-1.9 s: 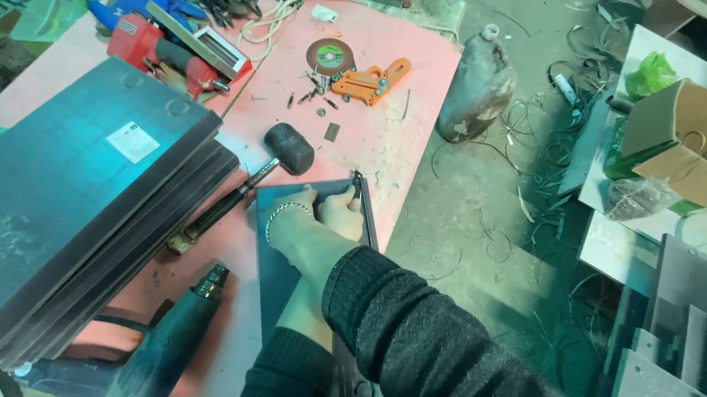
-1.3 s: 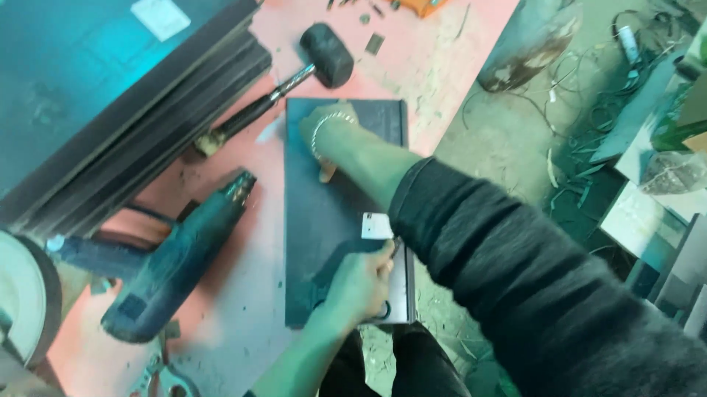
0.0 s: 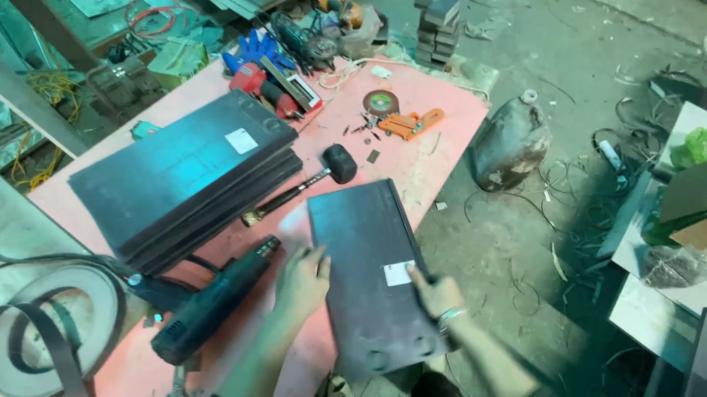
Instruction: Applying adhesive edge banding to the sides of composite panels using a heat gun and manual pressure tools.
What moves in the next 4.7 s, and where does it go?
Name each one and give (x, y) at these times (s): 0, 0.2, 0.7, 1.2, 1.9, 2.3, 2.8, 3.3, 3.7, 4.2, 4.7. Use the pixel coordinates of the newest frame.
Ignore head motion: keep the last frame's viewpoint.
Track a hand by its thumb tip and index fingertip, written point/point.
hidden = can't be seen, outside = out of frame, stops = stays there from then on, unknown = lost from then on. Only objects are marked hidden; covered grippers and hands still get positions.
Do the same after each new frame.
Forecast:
dark composite panel with white label: (373, 276) (426, 275) (442, 251) (403, 226) (397, 224) (398, 225) (398, 221) (400, 221) (399, 220) (404, 224) (399, 215)
left hand: (326, 257)/(323, 244) (369, 228)/(365, 204) (384, 242)/(374, 235) (342, 251)/(334, 247) (326, 265)/(324, 266) (322, 265)/(325, 268) (345, 257)/(343, 258) (343, 239)/(344, 244) (347, 238)/(349, 243) (358, 222)/(360, 224) (376, 196)/(373, 198)
right hand: (410, 265)/(422, 291) (445, 246)/(466, 254) (427, 220)/(429, 206) (374, 199)/(365, 190) (330, 259)/(329, 258) (330, 262)/(330, 263) (352, 240)/(345, 237) (349, 237)/(348, 238) (360, 225)/(355, 223) (364, 216)/(360, 218) (384, 189)/(378, 188)

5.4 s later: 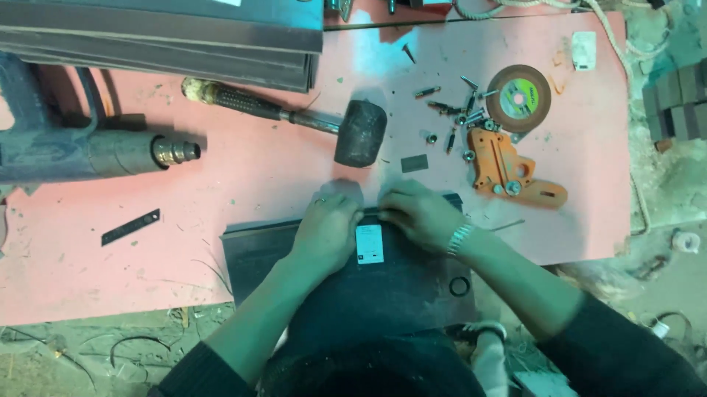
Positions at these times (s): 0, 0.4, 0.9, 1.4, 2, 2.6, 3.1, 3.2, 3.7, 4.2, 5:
dark composite panel with white label: (351, 276) (357, 275) (363, 277) (361, 276) (366, 280) (365, 274) (369, 276) (370, 279) (372, 280) (367, 270) (351, 266)
left hand: (362, 215)/(360, 216) (407, 217)/(408, 203) (404, 202)/(403, 198) (435, 206)/(434, 199) (448, 197)/(438, 198) (404, 220)/(393, 200) (413, 241)/(398, 211) (391, 241)/(376, 209) (290, 259)/(260, 233) (265, 247)/(260, 233) (282, 229)/(267, 215)
right hand: (379, 217)/(377, 212) (408, 214)/(407, 208) (409, 205)/(408, 202) (439, 204)/(437, 196) (454, 198)/(453, 193) (453, 204)/(447, 191) (423, 227)/(431, 198) (402, 234)/(401, 203) (392, 237)/(393, 205) (288, 234)/(286, 222) (409, 169)/(390, 150)

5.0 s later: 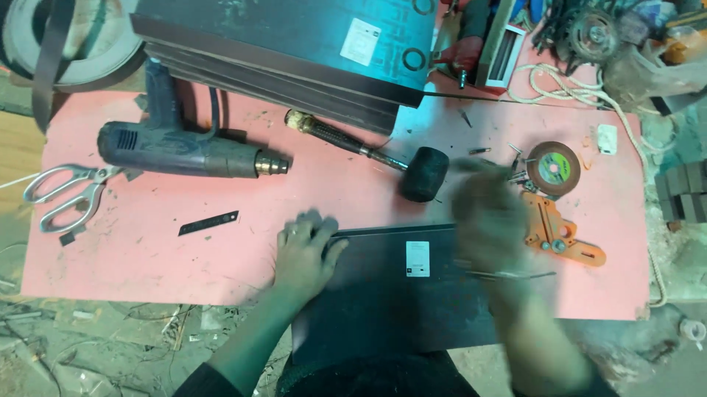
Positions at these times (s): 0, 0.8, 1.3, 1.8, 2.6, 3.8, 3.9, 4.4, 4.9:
dark composite panel with white label: (400, 289) (411, 319) (346, 315) (324, 304) (305, 293) (314, 284) (311, 286) (314, 282) (322, 283)
black snap-off knife blade: (209, 223) (209, 223) (209, 223) (214, 223) (263, 346) (237, 318) (257, 319) (421, 328) (203, 352)
left hand: (348, 243)/(334, 230) (338, 287)/(322, 286) (343, 394)/(342, 386) (293, 369)/(284, 351) (264, 374)/(254, 356) (250, 346)/(247, 338) (272, 349)/(269, 339) (443, 354)/(440, 352) (208, 361)/(208, 354)
right hand: (491, 198)/(470, 184) (442, 355)/(436, 339) (322, 252)/(364, 260) (233, 219)/(232, 200) (292, 336)/(287, 327) (270, 282)/(253, 249) stops

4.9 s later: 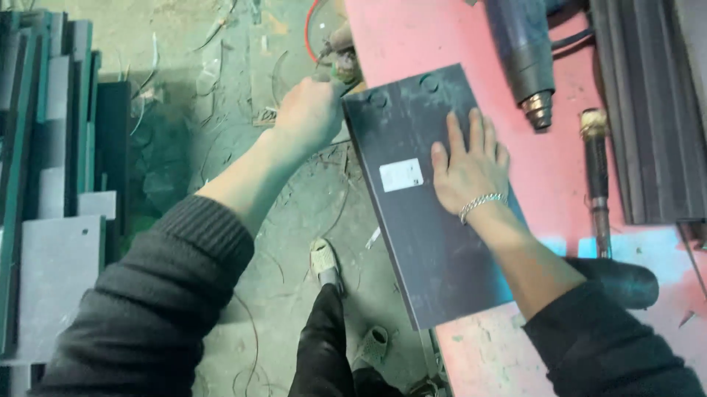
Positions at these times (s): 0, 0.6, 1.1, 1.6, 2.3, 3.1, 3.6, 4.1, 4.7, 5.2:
dark composite panel with white label: (435, 196) (441, 193) (431, 188) (435, 197) (437, 192) (436, 192) (439, 189) (439, 189) (451, 197) (442, 162)
black snap-off knife blade: (340, 101) (360, 105) (399, 251) hidden hidden hidden (343, 266) (330, 176) (353, 73) (372, 60)
left hand: (334, 109)/(337, 108) (348, 124)/(350, 124) (379, 278)/(393, 262) (332, 150)/(333, 155) (340, 106)/(342, 103) (411, 371)/(410, 364) (349, 268)/(335, 210) (314, 178)/(312, 200) (336, 76)/(335, 96) (357, 71)/(356, 89)
right hand: (436, 141)/(452, 117) (435, 139)/(450, 116) (436, 143)/(452, 112) (434, 142)/(451, 118) (435, 139)/(451, 116) (437, 143)/(453, 113) (378, 239)/(371, 226) (371, 192)/(358, 180) (421, 89)/(430, 72) (388, 68)/(390, 62)

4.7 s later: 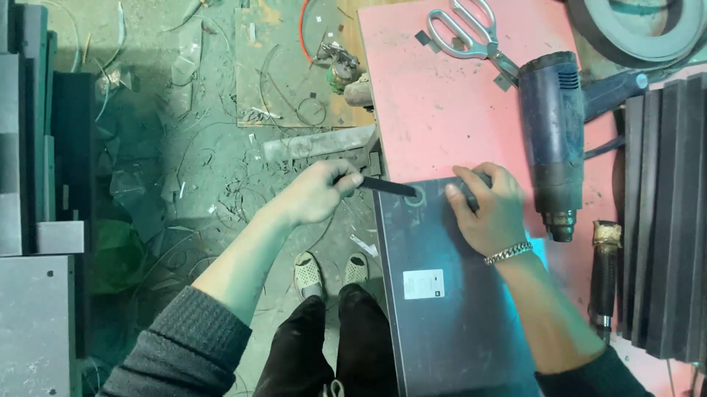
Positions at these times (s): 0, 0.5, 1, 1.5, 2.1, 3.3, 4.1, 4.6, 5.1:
black snap-off knife blade: (381, 185) (401, 178) (402, 180) (401, 182) (399, 185) (401, 181) (404, 212) (404, 228) (403, 238)
left hand: (358, 175)/(354, 190) (379, 166)/(376, 179) (382, 173)/(379, 176) (379, 175)/(374, 184) (378, 179)/(375, 193) (381, 181)/(378, 188) (387, 218)/(384, 229) (386, 229)/(381, 240) (384, 242)/(379, 253)
right hand: (444, 188)/(455, 169) (419, 181)/(421, 173) (418, 184)/(422, 178) (419, 187)/(421, 182) (417, 186)/(418, 180) (418, 179)/(419, 172) (424, 202)/(418, 196) (425, 219)/(416, 211) (428, 234)/(419, 228)

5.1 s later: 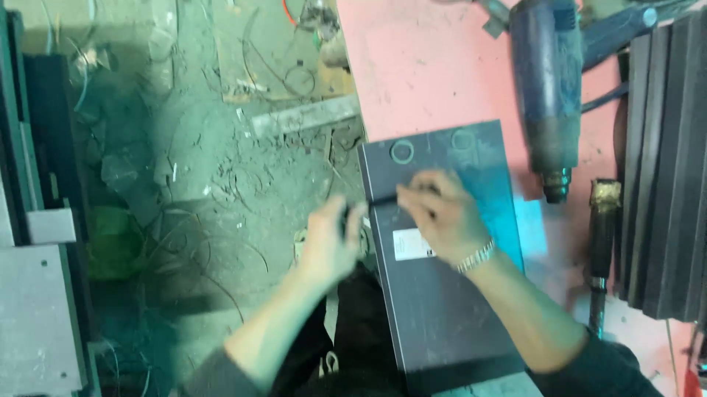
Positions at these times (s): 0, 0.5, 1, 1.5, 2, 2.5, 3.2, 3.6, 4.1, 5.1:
dark composite panel with white label: (449, 251) (449, 251) (449, 251) (449, 251) (449, 251) (449, 251) (449, 251) (449, 251) (449, 251) (445, 266)
black snap-off knife blade: (382, 202) (389, 222) (350, 232) (401, 268) (398, 257) (402, 310) (418, 365) (423, 383) outside outside
left hand: (363, 208)/(359, 220) (370, 232)/(365, 241) (321, 235)/(323, 244) (383, 264)/(378, 265) (376, 260)/(368, 267) (380, 302)/(375, 307) (402, 362)/(392, 372) (405, 379)/(396, 391) outside (372, 169)/(367, 188)
right hand: (406, 196)/(397, 191) (413, 219)/(403, 211) (411, 255)/(413, 242) (421, 275)/(420, 266) (418, 268)/(415, 264) (421, 309)/(420, 309) (438, 367)/(431, 360) (443, 387)/(437, 380) outside (511, 389)/(527, 390)

